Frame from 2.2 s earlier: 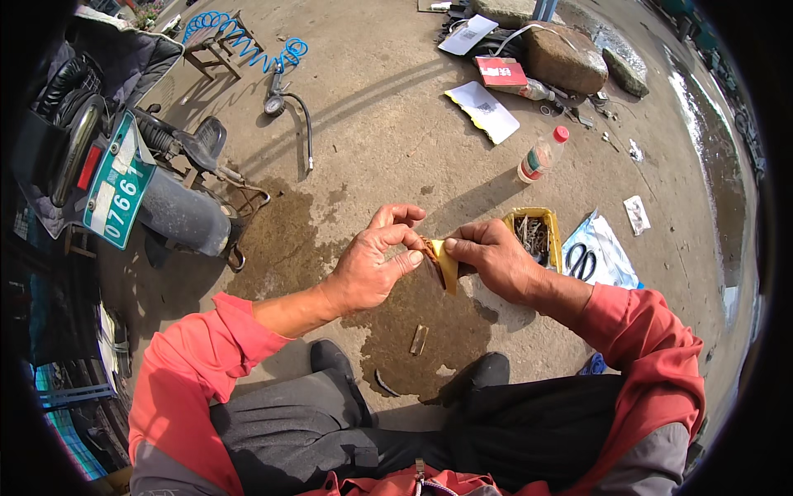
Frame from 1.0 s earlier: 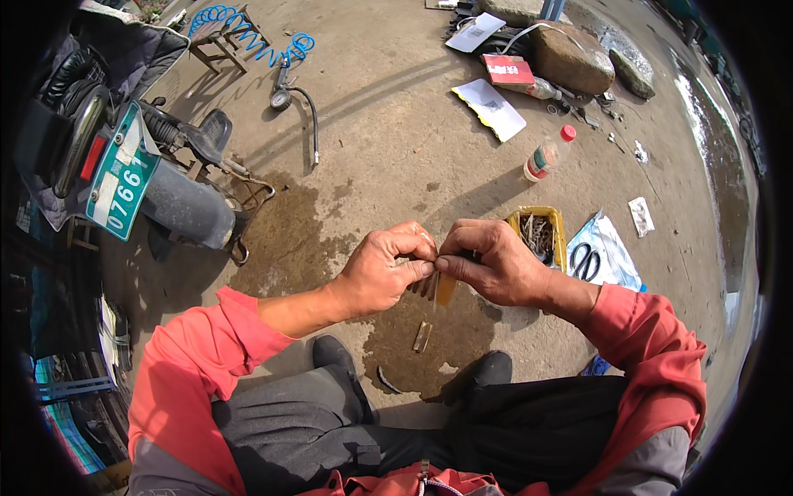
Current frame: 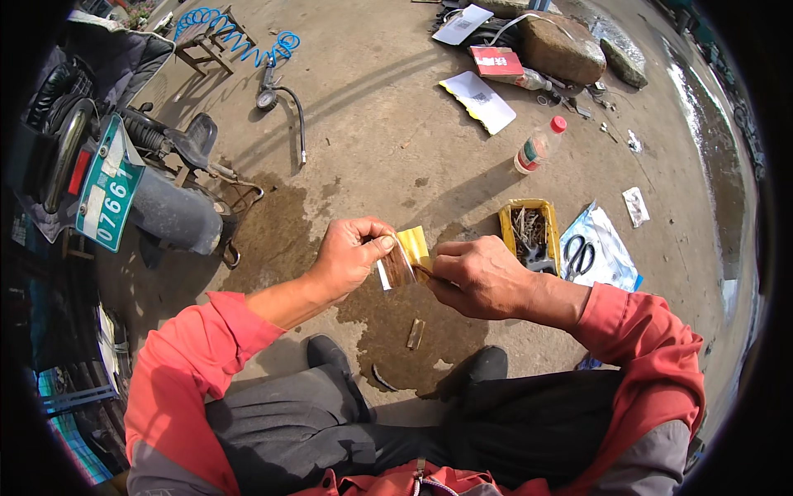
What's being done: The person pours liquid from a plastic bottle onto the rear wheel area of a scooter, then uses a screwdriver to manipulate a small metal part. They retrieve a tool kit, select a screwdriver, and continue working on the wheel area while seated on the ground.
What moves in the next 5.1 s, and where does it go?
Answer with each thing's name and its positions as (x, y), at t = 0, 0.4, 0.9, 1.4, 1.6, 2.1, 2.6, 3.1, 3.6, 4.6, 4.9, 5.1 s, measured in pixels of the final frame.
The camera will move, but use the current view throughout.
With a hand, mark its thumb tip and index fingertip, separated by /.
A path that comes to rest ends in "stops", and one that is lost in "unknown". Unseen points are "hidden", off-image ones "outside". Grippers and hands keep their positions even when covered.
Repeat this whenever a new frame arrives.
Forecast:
yellow packet of tire plug strips: (403, 257) (397, 231) (538, 222) (558, 197) (556, 198) (544, 207) (551, 214) (551, 214) (551, 214) hidden hidden hidden
brown tire plug strip: (424, 270) (441, 239) (561, 198) (545, 233) (542, 235) (535, 241) (547, 238) (547, 231) (559, 238) (553, 209) (516, 194) (481, 188)
black-handled tire plug insertion tool: (540, 264) (540, 264) (540, 264) (540, 264) (540, 264) (540, 264) (540, 264) (540, 264) (542, 269) (551, 250) (519, 245) (490, 239)
left hand: (392, 241)/(396, 243) (366, 222)/(371, 222) (492, 235)/(492, 232) (526, 223)/(523, 213) (525, 230)/(523, 212) (500, 225)/(495, 209) (497, 240)/(497, 234) (503, 240)/(499, 232) (522, 259)/(536, 246) (540, 234)/(549, 236) (529, 237)/(527, 244) (497, 234)/(492, 236)
right hand: (438, 285)/(449, 277) (458, 249)/(458, 265) (570, 202)/(560, 206) (553, 241)/(544, 244) (549, 241)/(539, 245) (541, 245)/(531, 247) (557, 244)/(546, 249) (557, 237)/(550, 248) (568, 243)/(562, 252) (565, 215)/(555, 225) (528, 205)/(523, 217) (496, 199)/(495, 210)

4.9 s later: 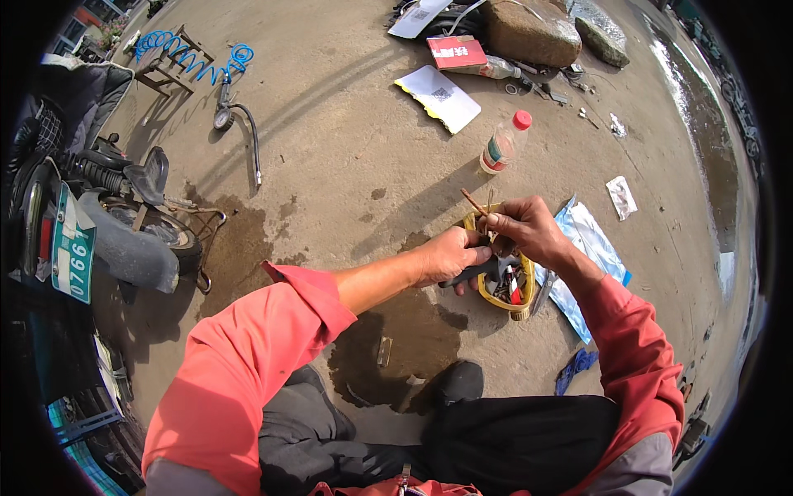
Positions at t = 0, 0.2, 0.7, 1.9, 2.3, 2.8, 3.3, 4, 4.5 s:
brown tire plug strip: (476, 205) (434, 203) (376, 212) (327, 211) (288, 213) (289, 210) (287, 212) (292, 227) (293, 240)
black-handled tire plug insertion tool: (476, 267) (443, 262) (340, 278) (254, 332) (228, 338) (226, 348) (230, 351) (261, 352) (245, 361)
left hand: (493, 251)/(493, 257) (458, 250)/(454, 250) (360, 264)/(365, 262) (302, 279)/(323, 281) (285, 291)/(303, 298) (283, 296)/(298, 301) (288, 298)/(302, 306) (306, 298)/(316, 302) (304, 308)/(319, 313)
right hand: (490, 216)/(487, 229) (450, 214)/(452, 225) (388, 228)/(406, 230) (314, 211)/(315, 205) (287, 218)/(295, 215) (291, 220)/(303, 220) (289, 230)/(296, 217) (292, 247)/(301, 231) (298, 261)/(305, 245)

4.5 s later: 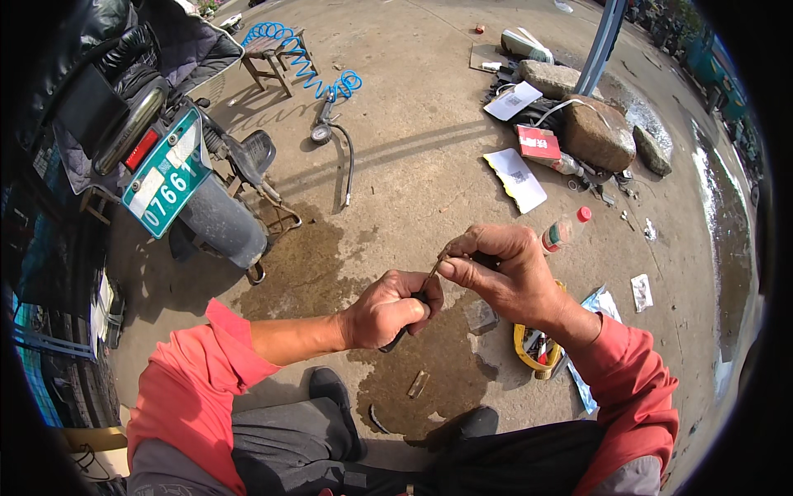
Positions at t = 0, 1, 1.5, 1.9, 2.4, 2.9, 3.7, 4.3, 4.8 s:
brown tire plug strip: (444, 255) (443, 247) (449, 244) (450, 247) (451, 252) (457, 249) stops
black-handled tire plug insertion tool: (396, 335) (400, 337) (420, 309) (431, 289) (432, 293) (440, 278) (444, 285) (438, 302) (435, 294)
left hand: (421, 312)/(430, 320) (429, 312)/(436, 315) (432, 307)/(438, 313) (430, 307)/(434, 306) (430, 312)/(435, 318) (433, 308)/(440, 311) (442, 308)/(446, 308) stops
right hand: (447, 271)/(447, 262) (451, 257)/(450, 252) (454, 249)/(454, 250) (457, 255)/(456, 255) (459, 261)/(458, 253) (458, 265)/(460, 264) (459, 262)/(461, 267) (459, 253)/(458, 254) (465, 246)/(456, 243)

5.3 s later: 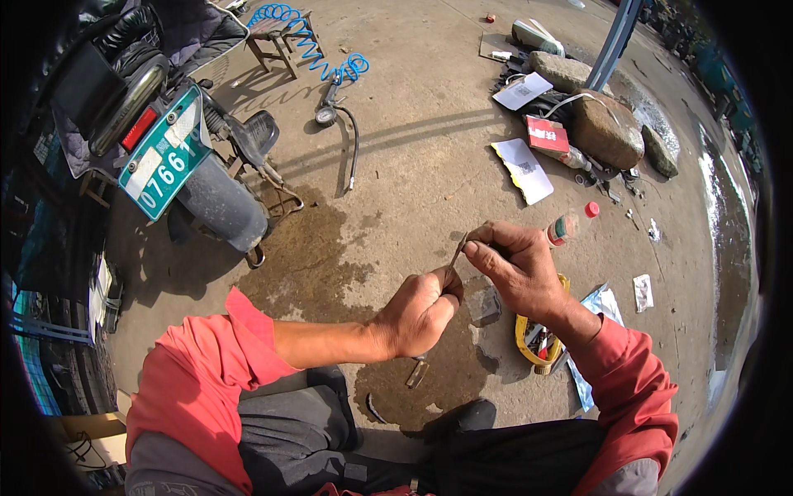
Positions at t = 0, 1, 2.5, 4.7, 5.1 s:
brown tire plug strip: (468, 241) (470, 246) (459, 255) (459, 243) (464, 242)
black-handled tire plug insertion tool: (444, 286) (449, 302) (446, 299) stops
left hand: (450, 300)/(456, 301) (460, 314)/(466, 317) (456, 310)/(457, 309) (453, 306)/(460, 309) (459, 302)/(462, 306)

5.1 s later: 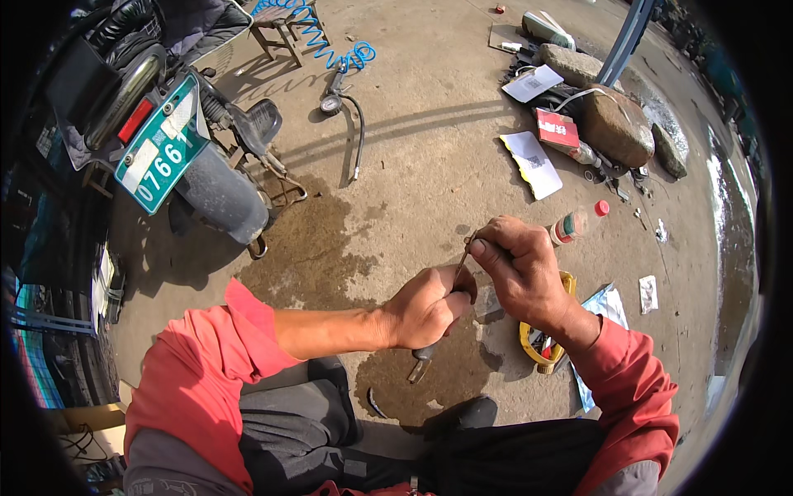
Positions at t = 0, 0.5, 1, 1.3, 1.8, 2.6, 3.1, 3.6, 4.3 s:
brown tire plug strip: (472, 239) (468, 250) (464, 241) (456, 239) (445, 259) (382, 270) (488, 252) (470, 266) (413, 244)
black-handled tire plug insertion tool: (449, 298) (448, 303) (431, 323) (437, 318) (436, 327) (366, 372) (441, 348) (408, 321) (351, 309)
left hand: (465, 302)/(467, 305) (459, 310)/(461, 315) (459, 289)/(449, 297) (454, 293)/(444, 283) (457, 316)/(442, 305) (415, 327)/(418, 341) (493, 309)/(486, 325) (462, 290)/(456, 315) (397, 267)/(395, 296)
right hand: (478, 248)/(478, 247) (473, 254)/(474, 255) (482, 234)/(471, 247) (485, 231)/(489, 252) (452, 267)/(467, 284) (411, 270)/(425, 293) (509, 265)/(520, 284) (494, 273)/(481, 296) (437, 246)/(435, 266)

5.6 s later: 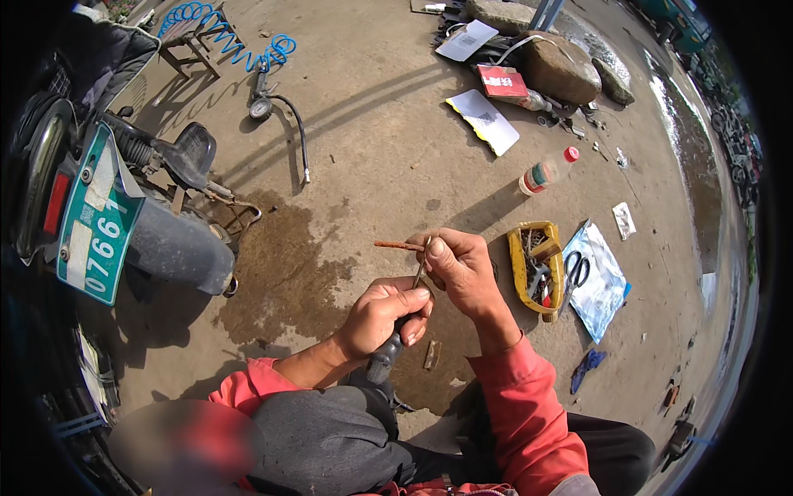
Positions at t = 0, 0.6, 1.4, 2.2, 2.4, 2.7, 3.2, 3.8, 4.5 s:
brown tire plug strip: (401, 246) (392, 234) (400, 235) (408, 235) (409, 234) (405, 230) (397, 242) (397, 260) (382, 250)
black-handled tire plug insertion tool: (388, 351) (377, 331) (377, 328) (378, 333) (378, 335) (384, 345) (405, 331) (402, 321) (394, 299)
left hand: (420, 288)/(423, 314) (402, 271)/(410, 292) (401, 267)/(413, 288) (402, 265)/(413, 290) (400, 266)/(414, 291) (405, 271)/(415, 298) (405, 274)/(419, 294) (406, 278)/(418, 287) (395, 264)/(410, 269)
right hand: (429, 236)/(417, 260) (418, 226)/(423, 260) (432, 231)/(429, 255) (441, 232)/(438, 253) (443, 232)/(440, 254) (445, 228)/(435, 265) (451, 259)/(426, 234) (417, 295)/(420, 247) (433, 253)/(434, 240)

